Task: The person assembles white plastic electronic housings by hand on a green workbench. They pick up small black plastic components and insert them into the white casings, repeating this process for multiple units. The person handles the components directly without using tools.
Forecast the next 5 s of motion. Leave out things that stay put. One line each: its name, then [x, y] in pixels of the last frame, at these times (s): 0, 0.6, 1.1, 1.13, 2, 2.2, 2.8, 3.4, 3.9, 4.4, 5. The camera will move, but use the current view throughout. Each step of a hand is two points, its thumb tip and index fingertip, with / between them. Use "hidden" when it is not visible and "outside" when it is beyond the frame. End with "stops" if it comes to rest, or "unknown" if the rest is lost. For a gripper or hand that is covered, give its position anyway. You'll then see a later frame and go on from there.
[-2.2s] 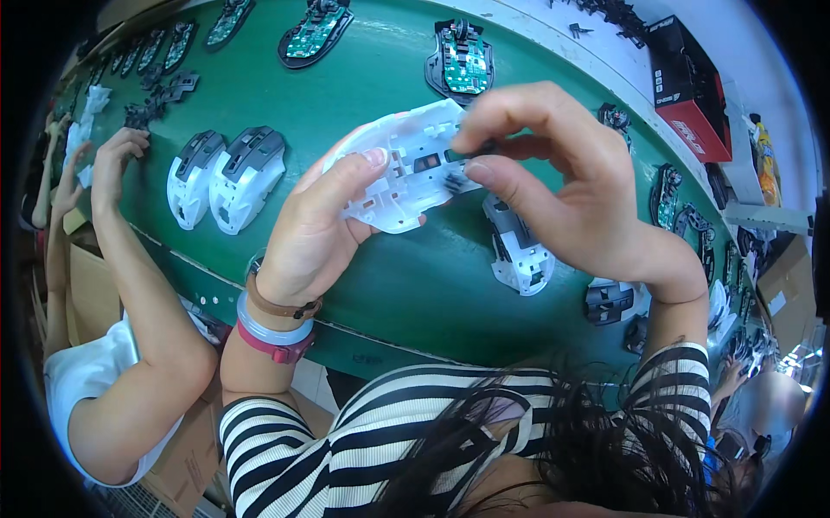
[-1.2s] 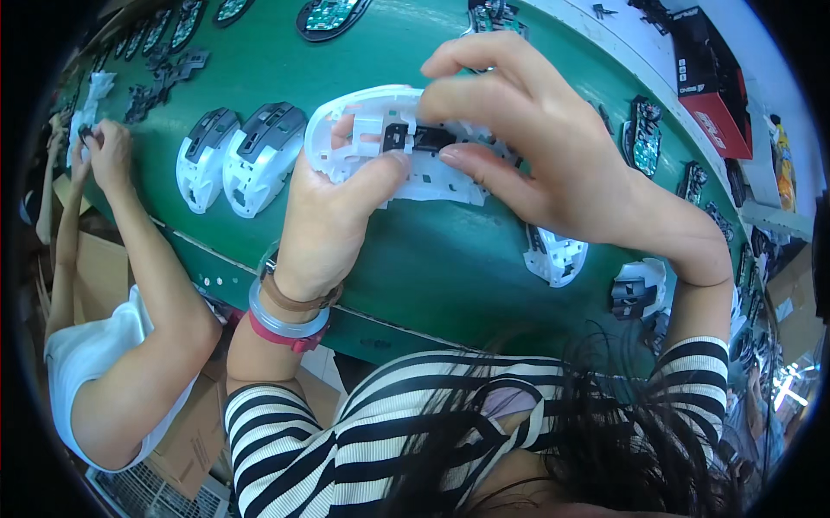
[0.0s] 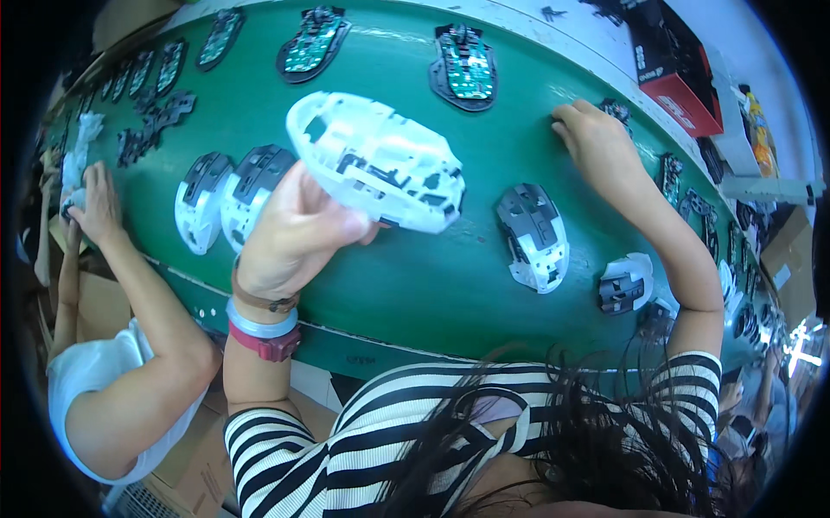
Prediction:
white mouse housing: [379, 162] [326, 158] [349, 179] [354, 174] [380, 182] [382, 190] [468, 228] stops
white mouse housing: [253, 192] [253, 192] [253, 192] [253, 192] [253, 192] [253, 192] [258, 186] [329, 151] [327, 167] [343, 164] [355, 161]
black side-button piece: [558, 119] [358, 144] [360, 164] [364, 157] [387, 183] [381, 203] hidden hidden hidden hidden hidden
left hand: [352, 207]/[372, 147] [294, 126]/[364, 138] [332, 152]/[371, 134] [347, 160]/[370, 133] [397, 212]/[373, 144] [394, 226]/[381, 152] [281, 207]/[267, 161] [335, 164]/[329, 84] [340, 181]/[331, 102] [353, 178]/[352, 104] [361, 183]/[362, 100]
right hand: [555, 131]/[561, 115] [361, 129]/[311, 83] [366, 151]/[322, 114] [366, 148]/[329, 108] [403, 192]/[378, 140] [410, 213]/[385, 136] [570, 19]/[542, 2] [380, 157]/[377, 116] [368, 165]/[373, 127] [394, 161]/[402, 136] [399, 162]/[392, 112]

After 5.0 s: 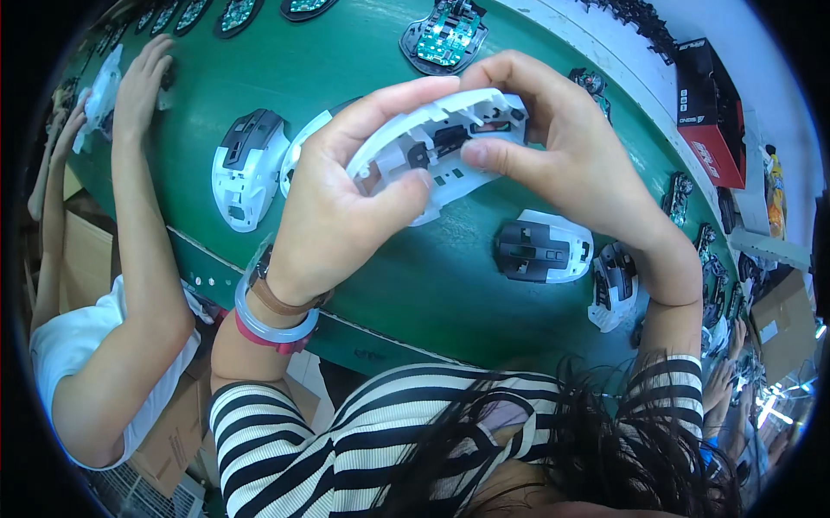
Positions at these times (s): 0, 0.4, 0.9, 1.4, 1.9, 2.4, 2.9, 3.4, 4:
white mouse housing: [434, 153] [437, 141] [416, 142] [419, 122] [428, 150] [433, 173] [437, 163] [395, 158] [394, 157]
black plastic inner insert: [441, 141] [442, 133] [408, 133] [435, 133] [424, 146] hidden hidden hidden hidden
black side-button piece: hidden hidden hidden hidden hidden hidden [505, 154] [427, 156] [415, 156]
left hand: [424, 179]/[437, 79] [427, 151]/[428, 99] [417, 147]/[424, 114] [429, 178]/[423, 104] [401, 207]/[399, 111] [417, 216]/[434, 136] [440, 195]/[434, 121] [428, 205]/[420, 114] [418, 204]/[419, 121]
right hand: [463, 161]/[464, 102] [468, 156]/[471, 91] [480, 172]/[425, 137] [465, 172]/[439, 107] [718, 95]/[719, 96] [707, 103]/[710, 102] [554, 138]/[561, 108] [458, 169]/[450, 137] [433, 173]/[438, 130]

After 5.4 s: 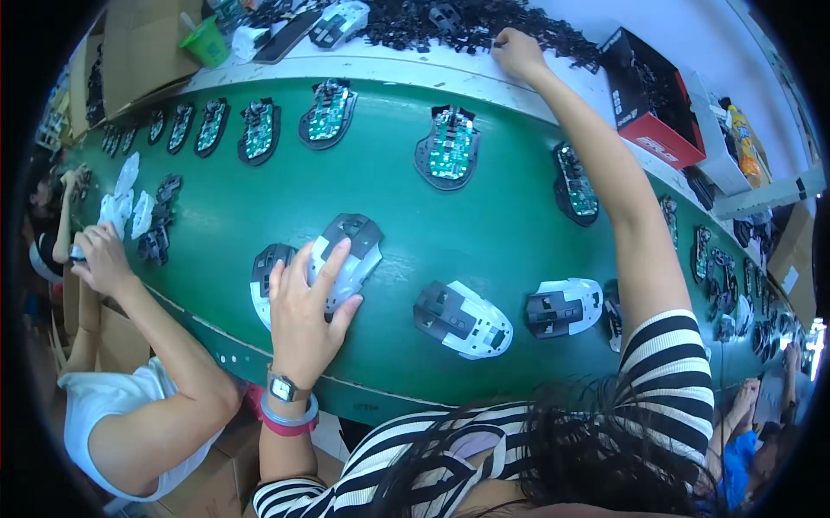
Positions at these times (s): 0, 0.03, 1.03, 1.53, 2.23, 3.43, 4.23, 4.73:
white mouse housing: [344, 259] [339, 260] [374, 256] [376, 263] [377, 263] [393, 260] [356, 274] [365, 252]
black plastic inner insert: hidden hidden [383, 248] [382, 261] [387, 257] [395, 260] [391, 272] [359, 247]
left hand: [352, 305]/[339, 245] [347, 302]/[333, 244] [388, 269]/[382, 217] [382, 280]/[384, 221] [384, 272]/[378, 220] [388, 283]/[383, 227] [370, 280]/[372, 251] [406, 314]/[353, 203]
right hand: [493, 48]/[493, 38] [491, 49]/[490, 38] [418, 254]/[388, 243] [424, 254]/[394, 250] [417, 265]/[394, 240] [415, 266]/[413, 232] [421, 284]/[405, 265] [431, 271]/[398, 238]

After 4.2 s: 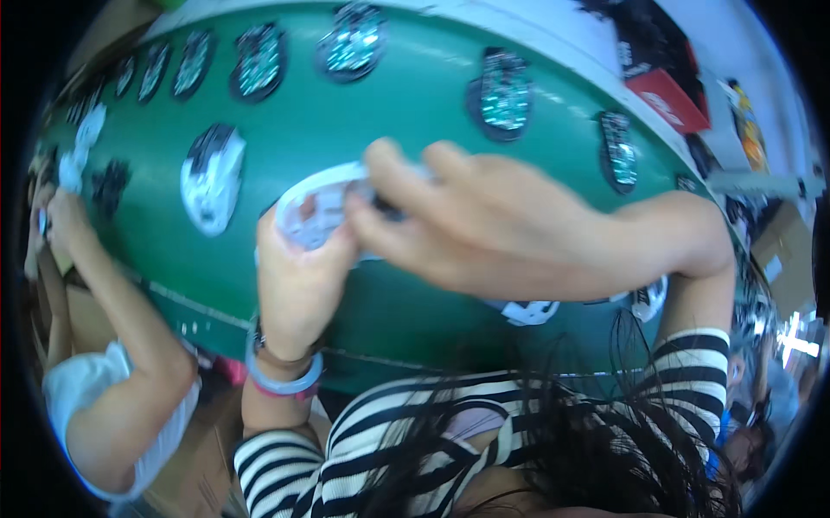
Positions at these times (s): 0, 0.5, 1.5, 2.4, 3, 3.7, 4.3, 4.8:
white mouse housing: [335, 207] [342, 173] [374, 183] [355, 182] [355, 188] [453, 238] stops
white mouse housing: [333, 301] [333, 301] [333, 301] [333, 301] [333, 301] [333, 301] [266, 156] [275, 150]
black plastic inner insert: [383, 205] [349, 158] hidden hidden hidden hidden hidden hidden
black side-button piece: hidden hidden [442, 51] [361, 175] [360, 198] hidden hidden hidden
left hand: [355, 214]/[357, 178] [413, 259]/[338, 112] [388, 226]/[358, 133] [386, 211]/[354, 131] [369, 213]/[335, 124] [380, 287]/[372, 190] [185, 149]/[285, 102] [250, 156]/[281, 112]
right hand: [423, 221]/[403, 195] [452, 198]/[417, 139] [490, 62]/[477, 47] [427, 196]/[398, 180] [391, 198]/[365, 122] outside outside [452, 63]/[446, 42]

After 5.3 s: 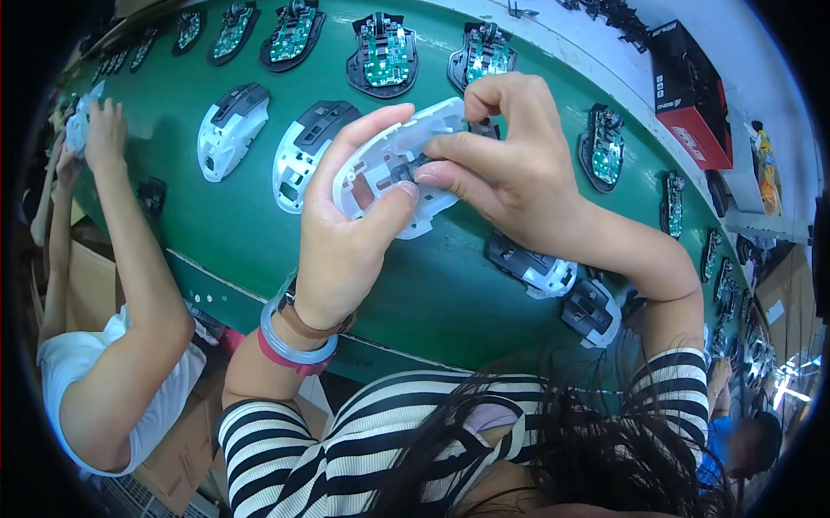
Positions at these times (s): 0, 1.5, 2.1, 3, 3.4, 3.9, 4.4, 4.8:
white mouse housing: [402, 168] [379, 186] [413, 194] [374, 176] [376, 178] [355, 167] [359, 174] [329, 166]
black plastic inner insert: [409, 172] [397, 182] [428, 185] hidden hidden hidden hidden hidden
black side-button piece: hidden hidden hidden [505, 152] [423, 125] [406, 157] [369, 169] [363, 157]
left hand: [412, 190]/[406, 113] [396, 186]/[388, 130] [380, 221]/[373, 107] [373, 200]/[330, 55] [389, 218]/[385, 122] [367, 191]/[377, 125] [354, 200]/[369, 135] [349, 193]/[355, 122]
right hand: [440, 180]/[446, 148] [435, 213]/[431, 190] [507, 196]/[494, 148] [530, 189]/[531, 148] [434, 159]/[426, 133] [396, 204]/[384, 170] [415, 186]/[367, 168] [400, 204]/[357, 160]

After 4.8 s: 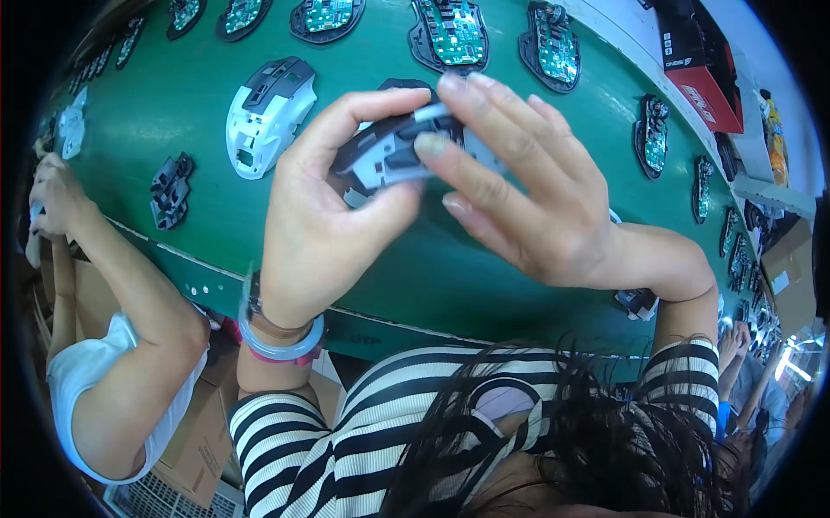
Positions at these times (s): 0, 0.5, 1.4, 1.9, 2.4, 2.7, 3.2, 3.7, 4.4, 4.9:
white mouse housing: [402, 153] [410, 161] [528, 242] stops
white mouse housing: [405, 84] [405, 84] [389, 127] [397, 102] [361, 114] [347, 115] [327, 113] [328, 122] [276, 105] [253, 153]
black side-button piece: [421, 136] [408, 178] hidden hidden hidden hidden hidden hidden hidden hidden
black plastic inner insert: hidden hidden hidden [408, 111] [376, 109] [361, 106] [331, 107] [334, 107] [265, 109] [244, 172]
left hand: [427, 181]/[424, 103] [416, 201]/[419, 113] [379, 188]/[382, 106] [361, 117]/[388, 59] [356, 111]/[349, 72] [345, 119]/[340, 66] [331, 125]/[327, 68] [325, 132]/[330, 69] [270, 119]/[271, 74] [224, 224]/[255, 68]
right hand: [471, 188]/[432, 146] [443, 192]/[447, 77] outside [455, 133]/[436, 104] [415, 133]/[425, 111] [412, 114]/[404, 90] [392, 120]/[382, 100] [388, 125]/[329, 66] [441, 101]/[391, 49] [697, 37]/[701, 37]

